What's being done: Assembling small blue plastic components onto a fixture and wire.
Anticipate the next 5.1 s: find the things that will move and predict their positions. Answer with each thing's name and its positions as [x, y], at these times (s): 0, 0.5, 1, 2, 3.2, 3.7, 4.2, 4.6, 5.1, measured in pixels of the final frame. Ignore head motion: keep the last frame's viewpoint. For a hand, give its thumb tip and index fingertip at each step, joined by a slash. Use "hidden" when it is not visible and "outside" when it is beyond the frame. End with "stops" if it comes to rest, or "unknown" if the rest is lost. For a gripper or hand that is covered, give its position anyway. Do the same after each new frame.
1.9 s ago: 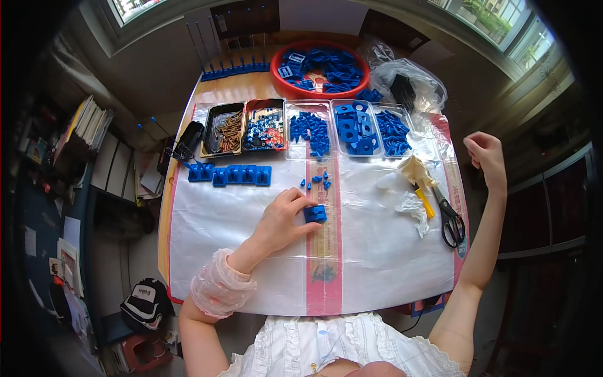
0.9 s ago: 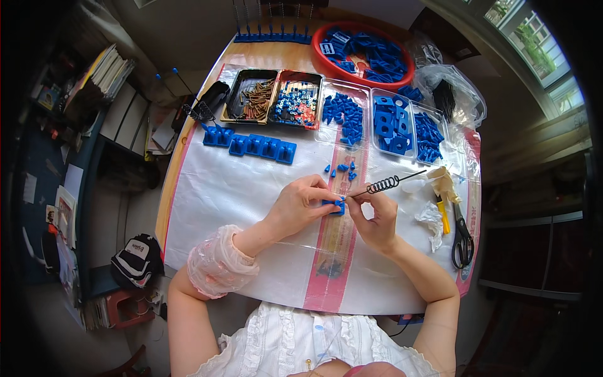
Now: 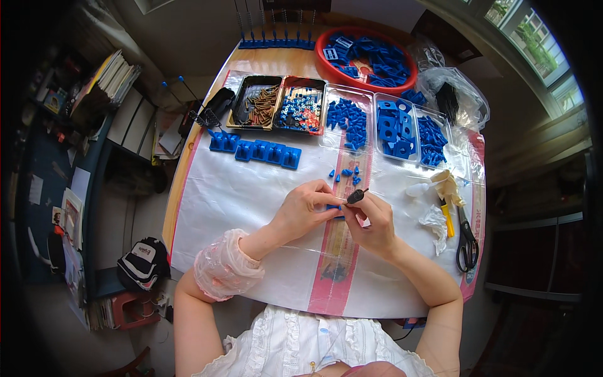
black coiled wire rod: [356, 196] [398, 187] [426, 159] [429, 158] [433, 177] [440, 163] [443, 160] [443, 155] [413, 153]
blue rectangular plastic base: [335, 210] [341, 211] [341, 214] [341, 214] [341, 214] [341, 214] [337, 211] [334, 208] [314, 200]
tiny blue plastic cap: hidden hidden hidden hidden [369, 193] [367, 199] [359, 210] [354, 217] [354, 217]
left hand: [337, 213]/[342, 202] [341, 214]/[343, 205] [333, 190]/[334, 186] [352, 181]/[355, 176] [364, 193]/[368, 191] [365, 196]/[368, 194] [348, 224]/[351, 226] [341, 219]/[344, 195] [323, 209]/[325, 183]
right hand: [347, 208]/[347, 202] [361, 198]/[363, 198] [387, 183]/[392, 183] [399, 190]/[405, 188] [386, 195]/[390, 191] [388, 194]/[392, 194] [397, 192]/[403, 193] [399, 191]/[404, 191] [389, 195]/[393, 192]

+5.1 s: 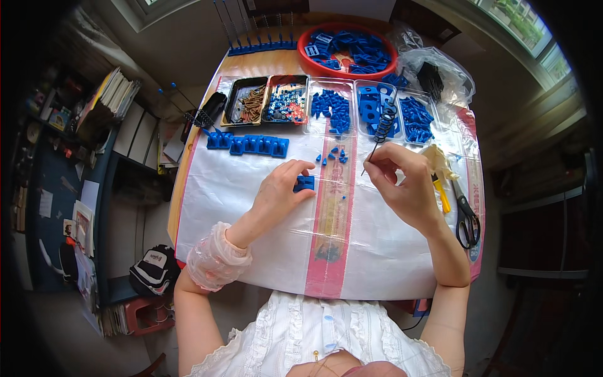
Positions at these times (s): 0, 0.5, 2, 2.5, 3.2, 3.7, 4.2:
black coiled wire rod: [385, 124] [319, 168] [288, 161] [287, 162] [290, 162] stops
left hand: [314, 193]/[313, 167] [334, 185]/[330, 167] [306, 167]/[303, 160] stops
right hand: [367, 167]/[371, 164] [356, 186]/[364, 185] [420, 190]/[422, 180] [429, 178]/[427, 180] [424, 181]/[424, 185] stops

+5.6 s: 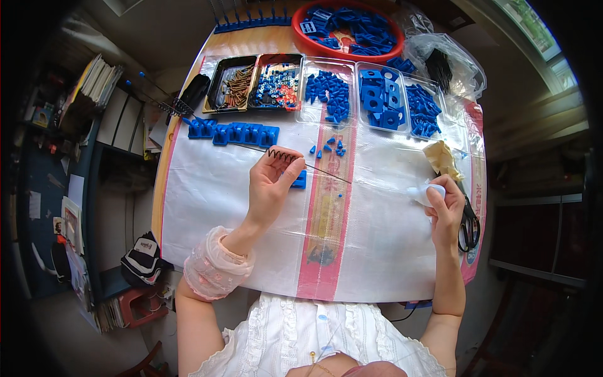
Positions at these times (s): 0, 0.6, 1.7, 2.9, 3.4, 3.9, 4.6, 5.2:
small white glue bottle: [428, 194] [428, 194] [428, 194] [428, 194] [428, 193] [429, 193] [429, 194] [435, 172]

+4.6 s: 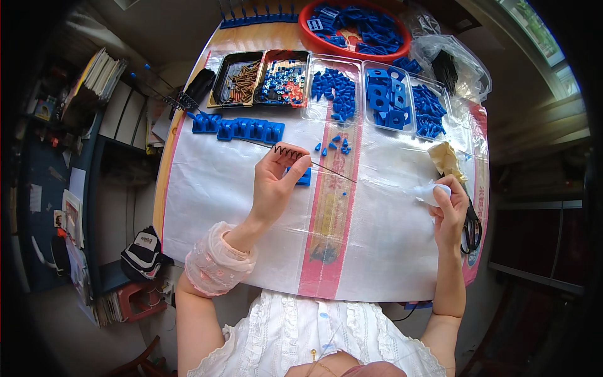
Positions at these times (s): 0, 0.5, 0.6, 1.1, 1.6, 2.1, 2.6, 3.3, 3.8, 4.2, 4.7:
black coiled wire rod: [289, 153] [287, 156] [286, 158] [298, 155] [367, 154] [351, 163] [354, 159] [366, 164] [393, 180] [424, 192] [439, 195]
small white glue bottle: [433, 194] [439, 172] [438, 173] [436, 176] [425, 174] [405, 153] [403, 156] stops
left hand: [306, 159]/[306, 155] [308, 162]/[304, 158] [309, 162]/[303, 159] [321, 167]/[304, 165] [368, 171]/[346, 165] [358, 180]/[334, 176] [360, 177]/[338, 172] [370, 180]/[350, 175] [394, 195]/[382, 185] [340, 199]/[346, 191] [350, 207]/[353, 200]
right hand: [437, 187]/[436, 190] [450, 171]/[439, 165] [449, 173]/[439, 167] [430, 181]/[434, 168] [415, 176]/[422, 168] [397, 158]/[408, 151] [398, 163]/[406, 153] [392, 198]/[398, 190] [378, 197]/[380, 191] [399, 203]/[402, 199] [406, 202]/[410, 197]

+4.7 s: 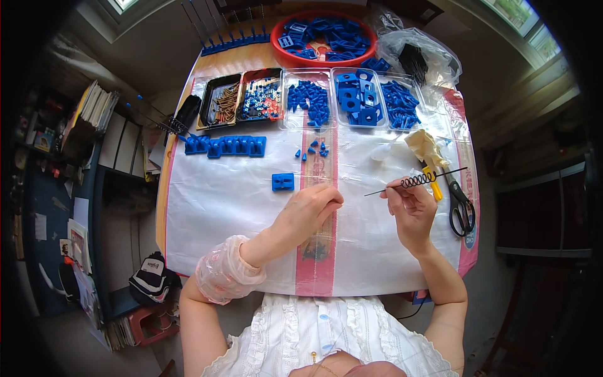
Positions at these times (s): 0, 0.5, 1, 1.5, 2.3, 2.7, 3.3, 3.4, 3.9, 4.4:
black coiled wire rod: [417, 180] [439, 186] [428, 214] [425, 221] stops
left hand: [335, 205]/[337, 199] [346, 203]/[350, 198] [348, 203]/[356, 202] [351, 207]/[359, 206] [350, 207]/[360, 208] unknown
right hand: [387, 192]/[389, 187] [400, 195]/[402, 190] [387, 211]/[391, 205] [381, 215]/[385, 209] stops

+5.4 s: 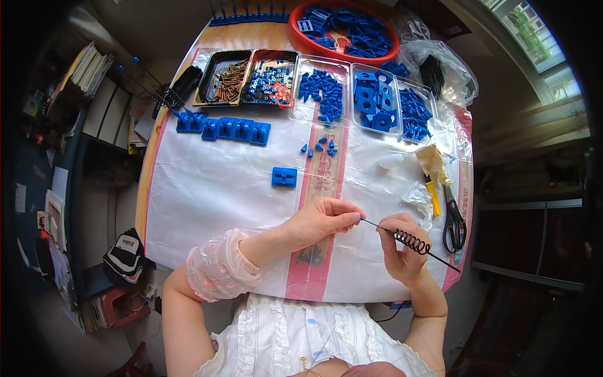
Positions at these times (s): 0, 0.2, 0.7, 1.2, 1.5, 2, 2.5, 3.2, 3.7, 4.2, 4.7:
black coiled wire rod: [411, 241] [410, 240] [416, 236] [418, 235] [417, 235] [416, 236] [413, 234] [410, 228] [389, 203] [363, 198] [366, 203]
tiny blue plastic cap: [361, 219] [362, 218] [363, 217] [363, 218] [363, 218] [363, 217] [362, 218] [361, 219] [353, 209] hidden hidden
right hand: [378, 230]/[384, 223] [377, 229]/[382, 222] [382, 225]/[388, 221] [382, 226]/[386, 222] [382, 226]/[386, 221] [380, 225]/[385, 222] [380, 225]/[384, 221] [379, 222]/[380, 221] [370, 207]/[371, 205] [358, 204]/[358, 196] [424, 202]/[424, 195]

